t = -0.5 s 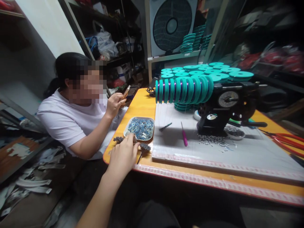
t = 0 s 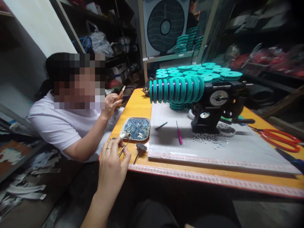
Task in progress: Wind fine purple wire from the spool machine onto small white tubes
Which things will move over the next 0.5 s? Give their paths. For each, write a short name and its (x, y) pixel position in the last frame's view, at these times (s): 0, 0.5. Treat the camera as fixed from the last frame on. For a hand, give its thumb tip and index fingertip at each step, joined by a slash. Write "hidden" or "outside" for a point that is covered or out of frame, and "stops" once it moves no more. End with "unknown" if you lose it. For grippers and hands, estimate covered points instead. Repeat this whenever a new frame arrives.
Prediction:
small bundle of blue-grey tubes: (122, 151) (175, 220)
left hand: (125, 148)/(123, 139) (171, 214)/outside

